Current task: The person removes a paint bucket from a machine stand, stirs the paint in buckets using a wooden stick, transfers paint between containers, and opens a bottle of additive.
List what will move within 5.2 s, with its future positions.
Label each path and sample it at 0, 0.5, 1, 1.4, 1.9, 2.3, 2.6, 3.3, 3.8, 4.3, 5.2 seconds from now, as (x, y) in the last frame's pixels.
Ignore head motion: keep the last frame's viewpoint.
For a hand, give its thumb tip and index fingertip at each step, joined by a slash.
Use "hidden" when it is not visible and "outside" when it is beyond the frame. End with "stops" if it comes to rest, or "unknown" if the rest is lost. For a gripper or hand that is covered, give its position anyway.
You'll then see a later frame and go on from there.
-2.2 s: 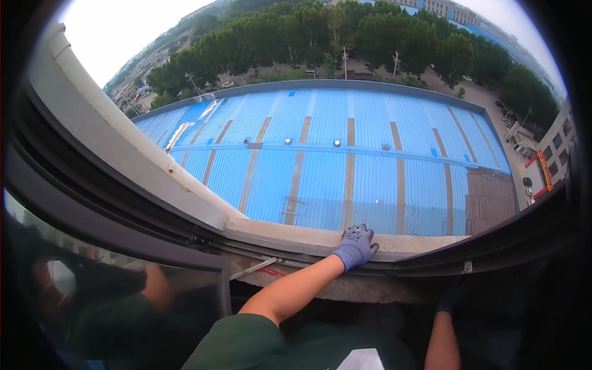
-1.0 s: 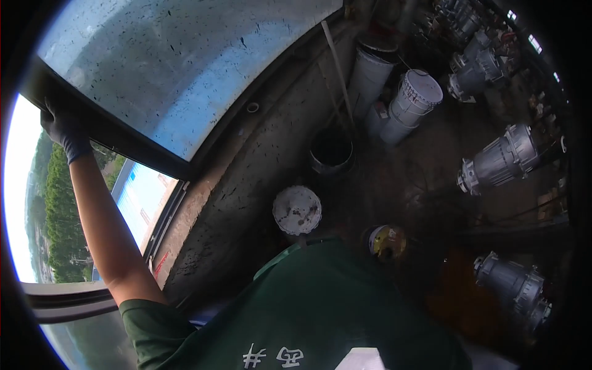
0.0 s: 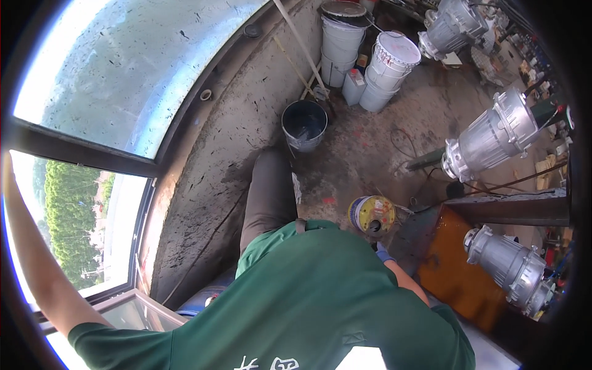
right hand: (366, 247)/(370, 245) (363, 217)/(363, 221) (380, 164)/(381, 162) (435, 157)/(429, 142) (486, 95)/(477, 72) unknown

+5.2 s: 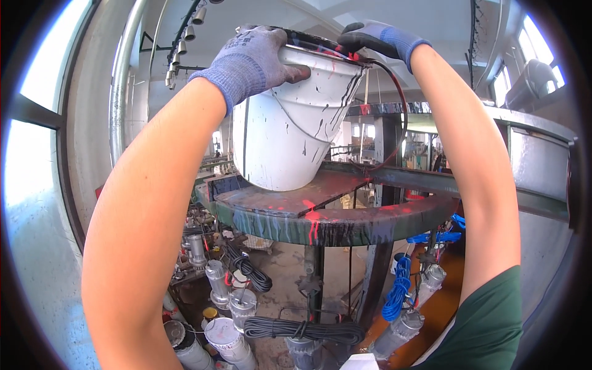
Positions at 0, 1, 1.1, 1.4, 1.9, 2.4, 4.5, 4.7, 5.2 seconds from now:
white paint-streaked metal bucket: (291, 116) (284, 113) (284, 112) (283, 113) (277, 113) (268, 115) (249, 117) (208, 164) (140, 274)
red hose with paint-coated tip: (403, 100) (421, 83) (422, 83) (423, 87) (415, 89) (427, 85) (426, 105) (408, 94) (166, 152)
left hand: (304, 70)/(277, 42) (286, 72)/(255, 59) (284, 72)/(254, 58) (279, 66)/(251, 46) (293, 51)/(259, 24) (272, 49)/(246, 33) (245, 40)/(211, 22) unknown
right hand: (339, 41)/(343, 45) (378, 40)/(377, 40) (376, 42)/(375, 39) (382, 43)/(372, 35) (355, 29)/(359, 23) (388, 17)/(390, 15) (332, 21)/(337, 18) outside (169, 150)/(176, 134)

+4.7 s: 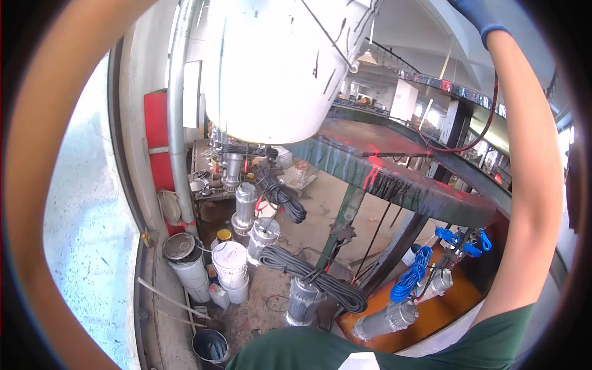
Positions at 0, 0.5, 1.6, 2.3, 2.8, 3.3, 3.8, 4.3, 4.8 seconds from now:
white paint-streaked metal bucket: (291, 74) (157, 189) (216, 266) (225, 270) (224, 267) (218, 271) stops
red hose with paint-coated tip: (496, 88) (280, 33) (338, 155) (330, 155) (337, 155) (330, 161) stops
right hand: outside (257, 45)/(265, 35) (280, 231)/(274, 226) (274, 229)/(266, 227) (286, 231)/(282, 230) (283, 228)/(276, 224) (263, 218)/(258, 210) (250, 218)/(252, 213) (269, 227)/(257, 220)

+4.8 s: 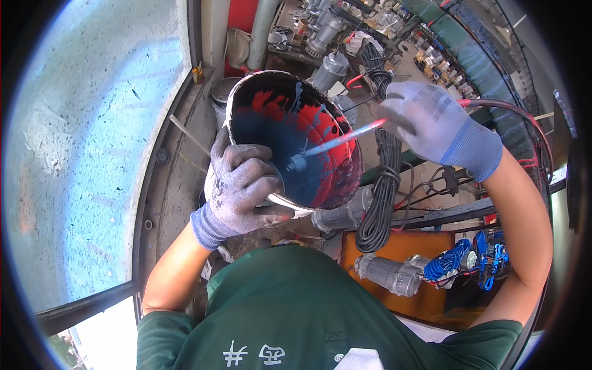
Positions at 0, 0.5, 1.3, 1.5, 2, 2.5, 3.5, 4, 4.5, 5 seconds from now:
white paint-streaked metal bucket: (287, 146) (294, 149) (286, 141) (281, 141) (286, 148) (303, 156) (318, 155) (319, 154) (318, 155) (315, 160)
red hose with paint-coated tip: (490, 103) (491, 103) (508, 101) (507, 96) (492, 112) (490, 116) stops
left hand: (286, 218)/(275, 188) (296, 217)/(280, 188) (292, 197)/(272, 166) (289, 201)/(270, 168) (292, 208)/(278, 176) (297, 209)/(290, 178) (308, 208)/(295, 182) (312, 209)/(300, 184) stops
right hand: (396, 123)/(386, 105) (407, 137)/(396, 126) (415, 121)/(405, 108) (415, 113)/(401, 98) (401, 138)/(400, 133) (406, 156)/(404, 149) (357, 249)/(358, 228) (384, 227)/(389, 209) (393, 212)/(394, 196) (388, 213)/(392, 198)

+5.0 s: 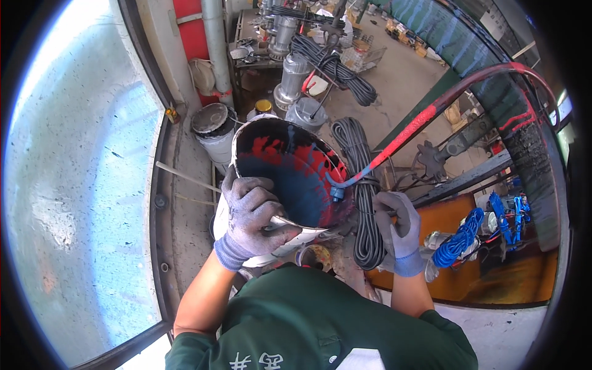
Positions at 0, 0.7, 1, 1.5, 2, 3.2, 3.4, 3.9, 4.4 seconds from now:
white paint-streaked metal bucket: (285, 185) (291, 187) (289, 189) (287, 193) (286, 192) (253, 189) (249, 186) (253, 183) (256, 187)
red hose with paint-coated tip: (458, 87) (458, 87) (458, 87) (458, 87) (458, 87) (442, 80) (431, 73) (434, 77) (444, 79)
left hand: (293, 233)/(279, 215) (297, 235)/(278, 216) (292, 233)/(277, 216) (297, 234)/(282, 217) (298, 233)/(282, 214) (278, 219)/(258, 204) (275, 216)/(255, 202) (280, 217)/(259, 201) (281, 221)/(261, 205)
right hand: (380, 215)/(380, 198) (411, 204)/(394, 192) (394, 211)/(392, 206) (399, 202)/(395, 209) (396, 205)/(393, 198) (352, 144)/(351, 140) (344, 141)/(338, 135) (354, 138)/(343, 133) (360, 142)/(359, 139)

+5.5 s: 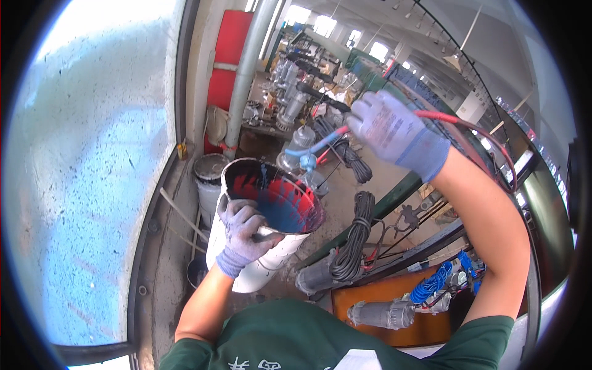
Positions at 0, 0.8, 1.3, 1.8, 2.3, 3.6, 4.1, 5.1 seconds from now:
white paint-streaked metal bucket: (264, 220) (241, 215) (238, 216) (224, 226) (210, 231) (281, 302) (242, 311) (203, 334)
red hose with paint-coated tip: (444, 117) hidden (530, 271) hidden hidden hidden hidden hidden
left hand: (280, 238)/(266, 226) (242, 227)/(227, 220) (235, 228)/(221, 211) (226, 237)/(213, 225) (219, 253)/(208, 240) outside outside outside
right hand: (367, 131)/(366, 125) (565, 149)/(565, 147) (568, 180)/(570, 184) (529, 196)/(509, 185) (274, 253)/(259, 262) (292, 317)/(292, 317) (260, 321)/(261, 321) (236, 331)/(236, 329)

